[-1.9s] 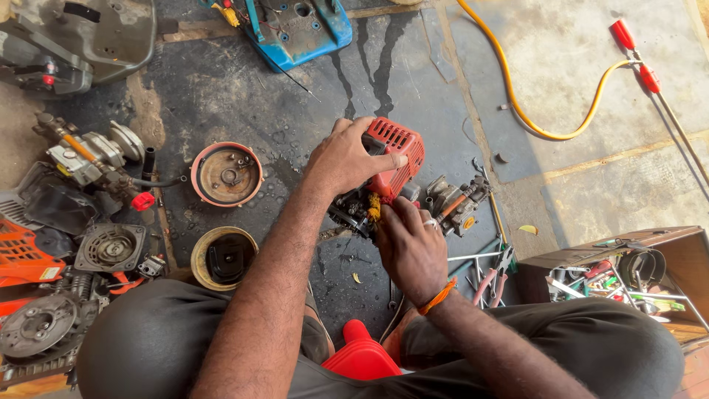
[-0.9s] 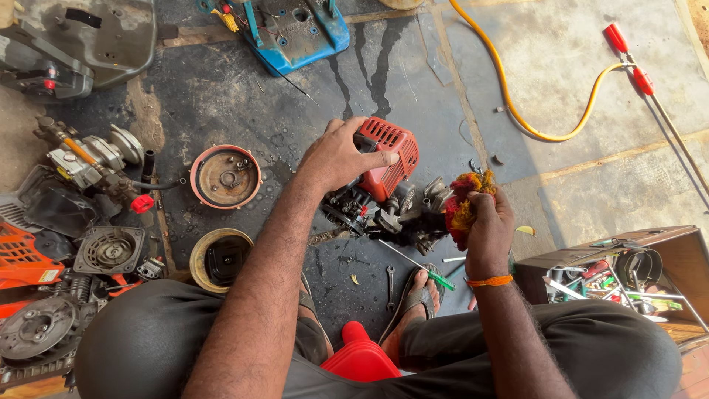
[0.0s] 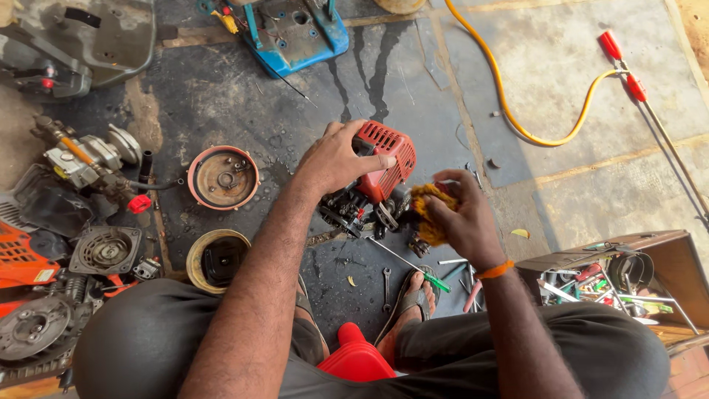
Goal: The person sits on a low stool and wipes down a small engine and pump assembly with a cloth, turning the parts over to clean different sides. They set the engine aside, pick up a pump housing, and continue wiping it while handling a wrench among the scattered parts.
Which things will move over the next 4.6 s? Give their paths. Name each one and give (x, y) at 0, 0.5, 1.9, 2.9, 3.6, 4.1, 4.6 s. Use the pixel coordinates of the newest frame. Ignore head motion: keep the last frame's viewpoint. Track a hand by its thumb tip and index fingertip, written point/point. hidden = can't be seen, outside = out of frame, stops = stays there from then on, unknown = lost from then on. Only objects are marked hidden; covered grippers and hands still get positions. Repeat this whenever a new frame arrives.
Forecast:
yellow, red and black cleaning rag: (430, 214) (411, 209) (411, 187) (403, 186) (407, 195) (412, 200) (401, 192)
right hand: (432, 204)/(438, 185) (403, 200)/(407, 177) (416, 167)/(420, 162) (412, 179)/(411, 168) (411, 173)/(416, 180) (410, 176)/(420, 182) (398, 187)/(403, 190)

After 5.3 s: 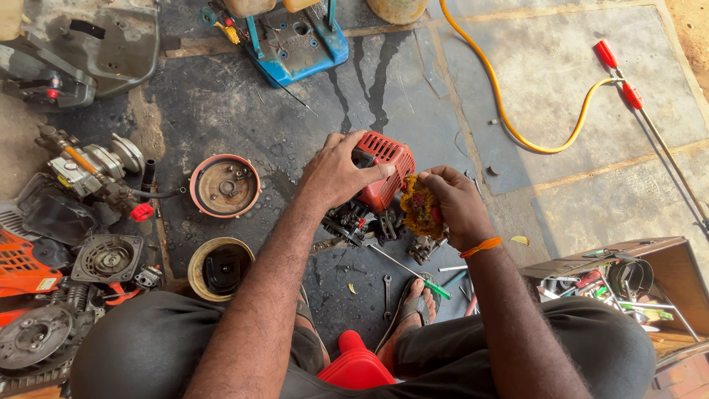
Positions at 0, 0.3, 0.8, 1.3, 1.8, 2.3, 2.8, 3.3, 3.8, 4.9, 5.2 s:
yellow, red and black cleaning rag: (422, 208) (403, 196) (408, 191) (401, 203) (403, 207) (397, 212) (406, 189) (437, 209) (393, 203) (396, 201) (397, 220)
right hand: (427, 174)/(421, 179) (394, 186)/(402, 185) (402, 180)/(415, 174) (393, 196)/(397, 192) (388, 204)/(395, 197) (385, 210)/(388, 207) (401, 182)/(407, 179) (438, 181)/(432, 182) (389, 205)/(393, 203) (400, 184)/(405, 182) (395, 198)/(395, 199)

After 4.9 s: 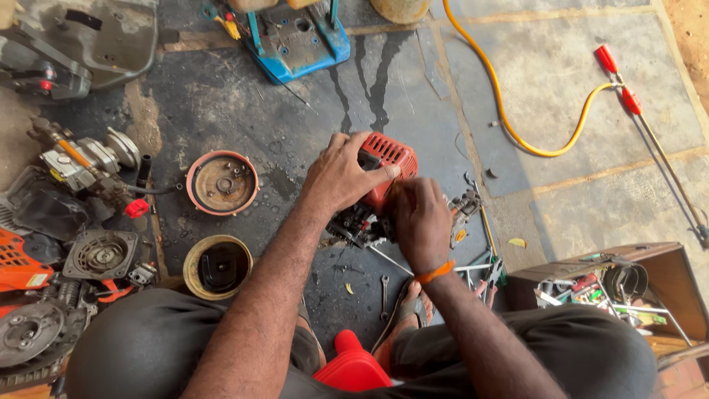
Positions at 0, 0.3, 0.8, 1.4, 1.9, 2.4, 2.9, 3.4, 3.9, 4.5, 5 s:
yellow, red and black cleaning rag: (395, 202) (396, 221) (423, 201) (412, 194) (410, 197) (443, 217) (395, 209) (408, 198) (406, 208) (400, 209) (399, 209)
right hand: (401, 185)/(405, 183) (394, 198)/(395, 199) (426, 173)/(422, 172) (409, 175)/(419, 171) (408, 183)/(414, 182) (446, 186)/(438, 190) (389, 212)/(394, 206) (401, 190)/(410, 187) (395, 208)/(402, 200) stops

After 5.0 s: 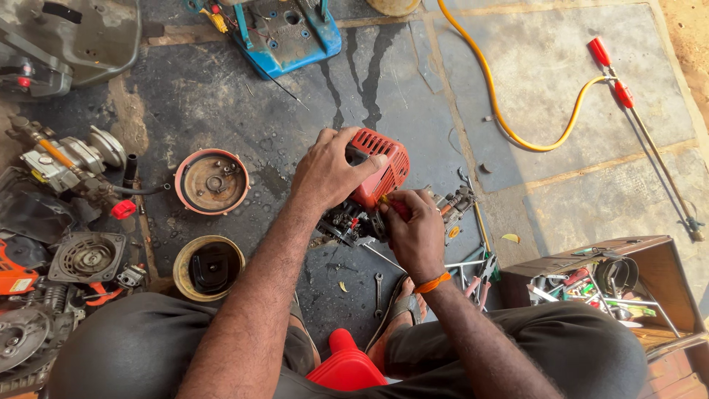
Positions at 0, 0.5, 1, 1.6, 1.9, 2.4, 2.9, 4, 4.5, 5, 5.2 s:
yellow, red and black cleaning rag: (392, 207) (393, 206) (440, 198) (391, 211) (407, 208) (391, 211) (392, 211) (394, 210) (398, 202) (439, 222) (446, 217)
right hand: (383, 205)/(391, 200) (382, 205)/(388, 197) (452, 171)/(452, 169) (387, 205)/(395, 198) (402, 191)/(411, 184) (384, 209)/(390, 196) (390, 202)/(394, 201) (389, 195)/(394, 193) (396, 183)/(405, 181) (445, 187)/(432, 199) (464, 171)/(443, 190)

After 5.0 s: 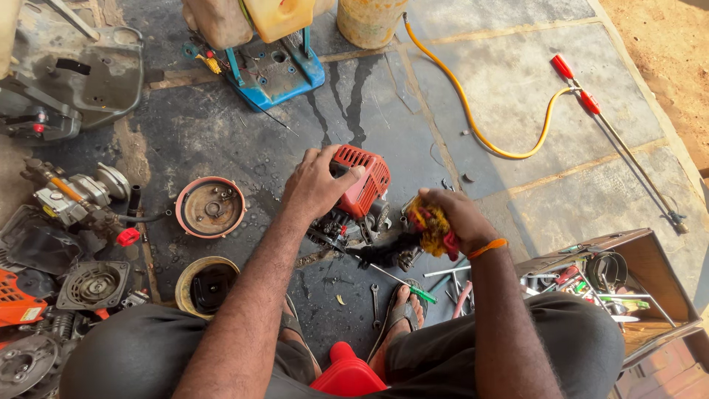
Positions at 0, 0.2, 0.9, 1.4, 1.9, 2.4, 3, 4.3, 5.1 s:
small engine with red vented cover: (352, 197) (353, 200) (367, 214) (373, 213) (381, 213) (354, 214) (335, 205) (362, 208) (360, 206)
yellow, red and black cleaning rag: (427, 228) (432, 223) (390, 297) (366, 315) (388, 308) (381, 262) (360, 255) (421, 301) (407, 310)
left hand: (361, 171)/(335, 147) (369, 177)/(339, 154) (397, 224)/(366, 163) (400, 233)/(375, 161) (407, 238)/(384, 153) (381, 233)/(355, 165) (361, 215)/(336, 153) (394, 185)/(368, 154) (390, 182)/(370, 149)
right hand: (428, 194)/(418, 207) (444, 178)/(427, 198) (362, 300)/(364, 275) (354, 331)/(363, 324) (364, 285)/(366, 278) (384, 210)/(373, 221) (374, 199)/(359, 216) (395, 276)/(391, 276) (397, 288)/(381, 273)

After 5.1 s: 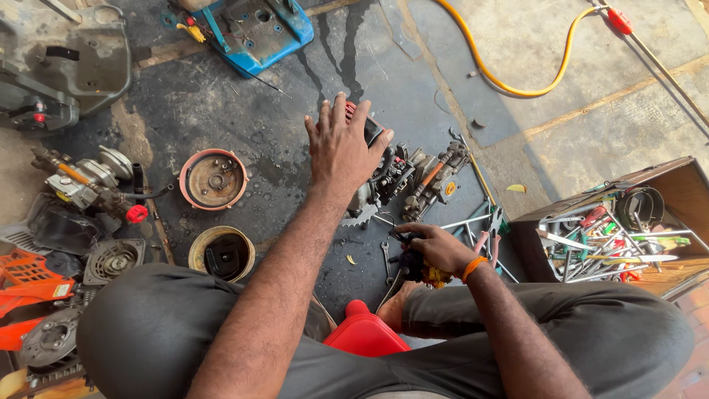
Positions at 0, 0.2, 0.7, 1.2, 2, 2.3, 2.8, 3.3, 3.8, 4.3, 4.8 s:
small engine with red vented cover: (363, 164) (364, 165) (364, 163) (357, 162) (357, 162) (366, 164) (341, 177) stops
yellow, red and black cleaning rag: (421, 265) (420, 254) (386, 268) (403, 272) (416, 252) (396, 202) (354, 220) (346, 230) (342, 223) (378, 242) (348, 228)
left hand: (390, 134)/(366, 101) (389, 135)/(371, 104) (386, 140)/(360, 105) (383, 250)/(395, 225) (382, 212)/(369, 217) (390, 127)/(356, 82) (361, 160)/(343, 121) (355, 162)/(338, 124) (349, 166)/(333, 127) (351, 164)/(336, 127) (354, 162)/(337, 126)
right hand: (409, 243)/(392, 231) (402, 225)/(397, 225) (376, 239)/(377, 238) (388, 252)/(389, 251) (414, 231)/(421, 221) (385, 199)/(399, 190) (349, 237)/(358, 212) (336, 256)/(351, 215) (349, 238)/(346, 216) (354, 232)/(347, 208) (360, 244)/(350, 211)

